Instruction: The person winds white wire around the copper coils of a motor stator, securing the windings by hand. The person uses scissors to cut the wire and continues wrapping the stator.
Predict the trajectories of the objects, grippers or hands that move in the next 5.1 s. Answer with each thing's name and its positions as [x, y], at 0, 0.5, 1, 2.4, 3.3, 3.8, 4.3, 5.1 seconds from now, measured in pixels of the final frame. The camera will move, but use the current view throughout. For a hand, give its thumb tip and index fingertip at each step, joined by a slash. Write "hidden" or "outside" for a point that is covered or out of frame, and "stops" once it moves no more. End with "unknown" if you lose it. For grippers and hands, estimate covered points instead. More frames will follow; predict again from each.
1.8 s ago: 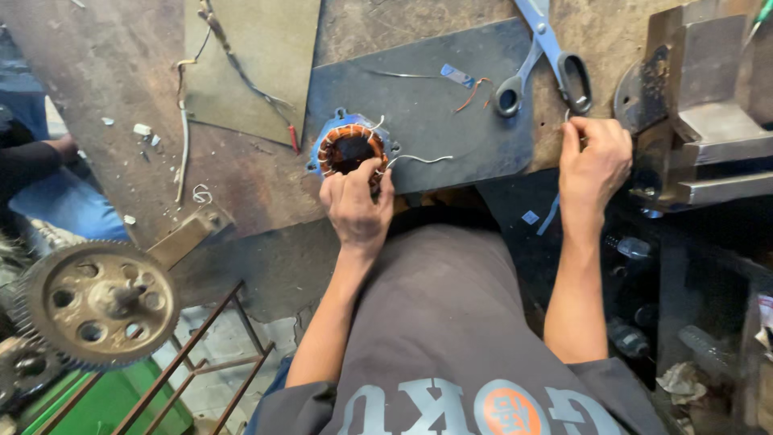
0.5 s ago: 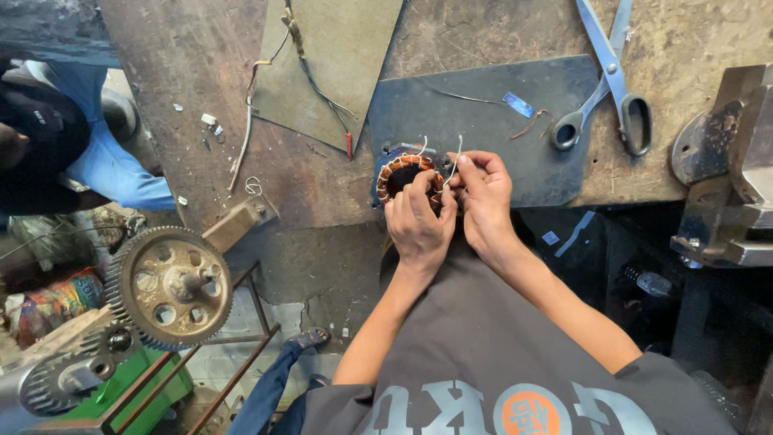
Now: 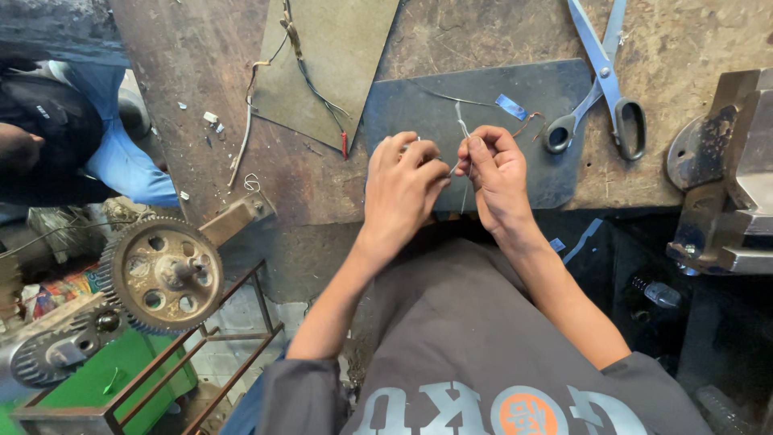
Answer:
motor stator with copper coils: [409, 189] [417, 195] [411, 208] [411, 208] [422, 199] [415, 190] stops
long white binding wire: [464, 135] [441, 152] [419, 157] [429, 165] [435, 167] [431, 160] stops
left hand: [444, 181]/[440, 172] [429, 146]/[427, 139] [402, 166]/[395, 138] [428, 147]/[436, 156] [439, 149]/[434, 146] [421, 156]/[426, 150] [428, 161]/[422, 159] [425, 158]/[419, 151]
right hand: [474, 142]/[474, 137] [449, 166]/[443, 162] [429, 165]/[426, 167] [437, 169]/[432, 165] [439, 165]/[438, 161] [438, 161]/[440, 159] [437, 163]/[443, 145] [434, 160]/[436, 157]

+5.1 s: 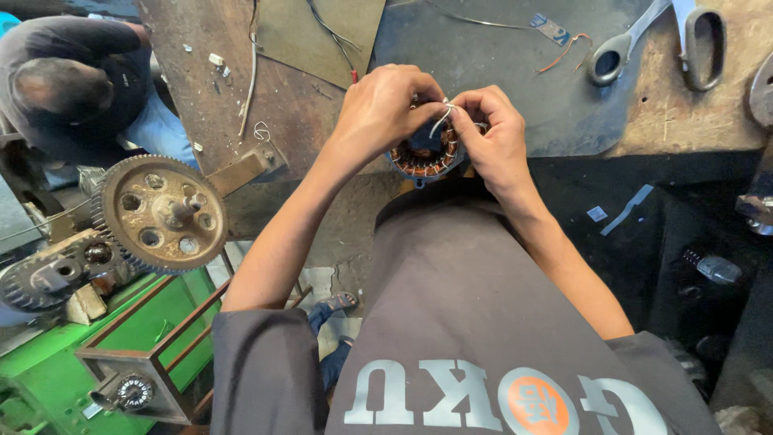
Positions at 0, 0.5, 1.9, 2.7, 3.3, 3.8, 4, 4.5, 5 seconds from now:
motor stator with copper coils: [424, 144] [423, 142] [430, 141] [430, 141] [418, 141] [416, 146] [427, 155] [382, 133] [376, 133]
long white binding wire: [444, 114] [453, 104] [458, 98] [455, 92] [455, 111] [451, 108] [449, 91] [442, 126] [443, 145]
left hand: [440, 107]/[434, 99] [444, 112]/[453, 92] [442, 93]/[456, 78] [436, 82]/[447, 65] [442, 94]/[440, 90] [436, 91]/[435, 89] [437, 112]/[418, 85] [385, 173]/[389, 145] [395, 168]/[396, 146]
right hand: [451, 110]/[453, 107] [452, 108]/[453, 107] [462, 103]/[457, 102] [460, 110]/[461, 115] [468, 124]/[461, 99] [465, 127]/[456, 99] [460, 102]/[457, 96] [466, 159]/[436, 138] [460, 149]/[463, 138]

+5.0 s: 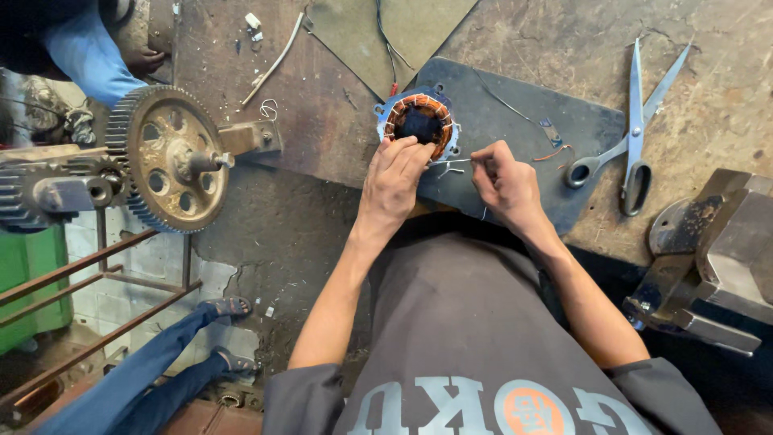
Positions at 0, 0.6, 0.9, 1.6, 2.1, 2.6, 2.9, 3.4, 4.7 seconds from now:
motor stator with copper coils: [418, 127] [404, 128] [404, 128] [404, 128] [404, 128] [404, 128] [404, 128] [404, 128] [369, 112]
black-handled scissors: [634, 137] [634, 137] [636, 136] [680, 139] [567, 206] [475, 173] [564, 179] [552, 59] [552, 59]
long white binding wire: [457, 161] [457, 190] [488, 189] [483, 184] [474, 174] [452, 161] [476, 174] [476, 174] hidden
left hand: [419, 165]/[429, 144] [436, 179]/[424, 172] [425, 187]/[419, 181] [430, 193]/[425, 190] [427, 188]/[421, 186] [429, 192]/[423, 192] [419, 209]/[403, 193] [418, 166]/[417, 149] [384, 151]/[374, 139]
right hand: [474, 168]/[479, 159] [482, 204]/[484, 198] [579, 182]/[619, 157] [633, 190]/[678, 158] [574, 261]/[544, 213] [500, 225]/[484, 172] [604, 218]/[552, 157] [541, 115]/[536, 92] [415, 160]/[420, 154]

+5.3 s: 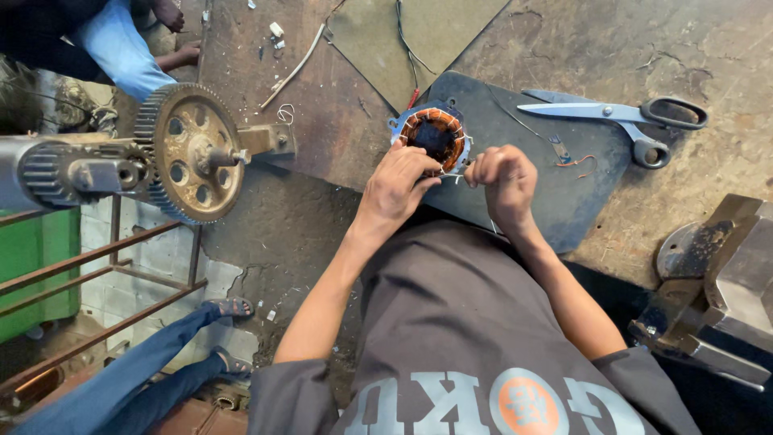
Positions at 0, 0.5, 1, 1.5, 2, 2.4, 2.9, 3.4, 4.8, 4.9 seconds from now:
motor stator with copper coils: [431, 140] [432, 140] [424, 131] [436, 122] [439, 116] [437, 117] [435, 118] [451, 118] stops
long white binding wire: [457, 176] [462, 173] [530, 222] [539, 197] [509, 163] [508, 165] [522, 200] [575, 199] [597, 223] [591, 224]
short bent copper wire: [576, 162] [576, 162] [576, 162] [576, 162] [570, 117] [566, 124] [616, 140] [682, 160] [669, 167] [655, 161]
left hand: [438, 182]/[434, 166] [448, 178]/[440, 162] [434, 171]/[429, 156] [445, 164]/[441, 149] [447, 160]/[444, 143] [444, 162]/[441, 143] [445, 155]/[441, 130] [665, 160]/[668, 155] [635, 178]/[635, 166] [629, 174]/[627, 164]
right hand: [501, 170]/[479, 182] [480, 163]/[477, 175] [640, 288]/[643, 276] [674, 191]/[664, 193] [571, 137]/[578, 126] [566, 139]/[572, 126] [648, 182]/[652, 180] [654, 182]/[657, 181] [680, 188]/[663, 187] [694, 184]/[672, 184]

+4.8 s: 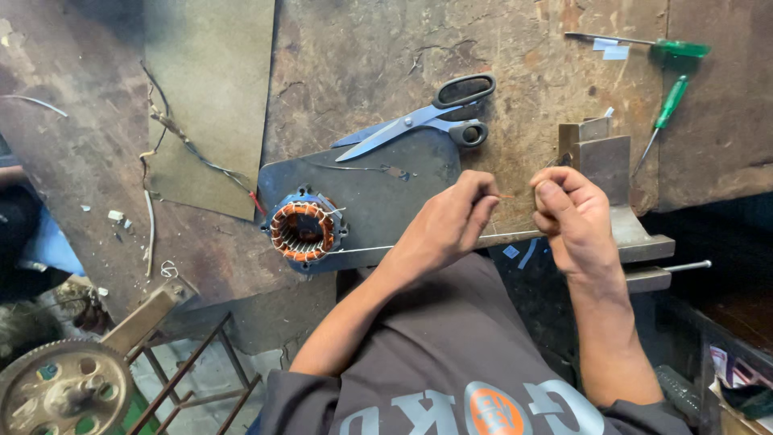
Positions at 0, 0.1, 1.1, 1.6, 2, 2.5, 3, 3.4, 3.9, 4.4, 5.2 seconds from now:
long white binding wire: [501, 236] [496, 239] [369, 245] [374, 240] [373, 242] [374, 241] [369, 245] [372, 241] [374, 245] [375, 237] [375, 235]
short bent copper wire: [502, 197] [490, 194] [520, 209] [523, 207] [520, 206] [523, 211] [527, 216] hidden hidden hidden hidden
left hand: [491, 205]/[487, 191] [487, 200]/[482, 190] [504, 207]/[504, 199] [501, 212]/[503, 195] [506, 222]/[501, 206] [504, 214]/[500, 198] [507, 226]/[502, 205] [499, 216]/[499, 196] [505, 215]/[505, 197] [503, 214]/[511, 194] [500, 217]/[512, 197]
right hand: [547, 183]/[535, 186] [557, 175]/[540, 180] [504, 220]/[508, 194] [531, 220]/[535, 206] [524, 206]/[519, 198] [525, 237]/[530, 223] [530, 203]/[528, 193] [534, 208]/[538, 205] [544, 228]/[532, 210] [540, 208]/[547, 191] [521, 201]/[520, 196]

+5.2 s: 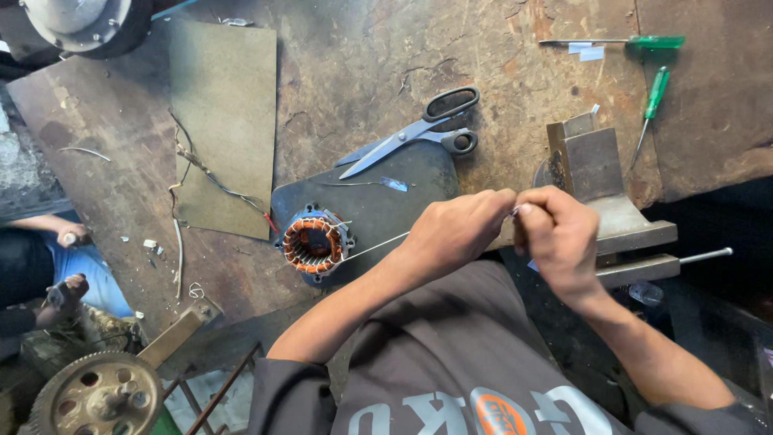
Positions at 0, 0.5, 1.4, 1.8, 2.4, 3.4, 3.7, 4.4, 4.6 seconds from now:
motor stator with copper coils: [314, 244] [314, 244] [314, 244] [314, 244] [314, 244] [314, 244] [314, 244] [335, 256] [341, 244]
long white binding wire: [379, 245] [381, 240] [392, 236] [400, 235] [384, 243] [374, 246] [377, 253] [447, 235] [397, 216]
short bent copper wire: hidden hidden hidden hidden hidden hidden [484, 219] [495, 192] [398, 227]
left hand: [499, 221]/[507, 201] [509, 230]/[538, 196] [538, 229]/[547, 201] [536, 233]/[557, 211] [513, 243]/[530, 220] [508, 224]/[499, 207] [457, 223]/[449, 213] [388, 279]/[386, 264] [389, 267]/[391, 254]
right hand: [518, 204]/[519, 200] [539, 209]/[533, 208] [569, 215]/[576, 200] [566, 219]/[561, 217] [537, 228]/[540, 218] [538, 222]/[545, 215] [536, 227]/[538, 224] [540, 157]/[530, 163] [427, 199]/[430, 194]

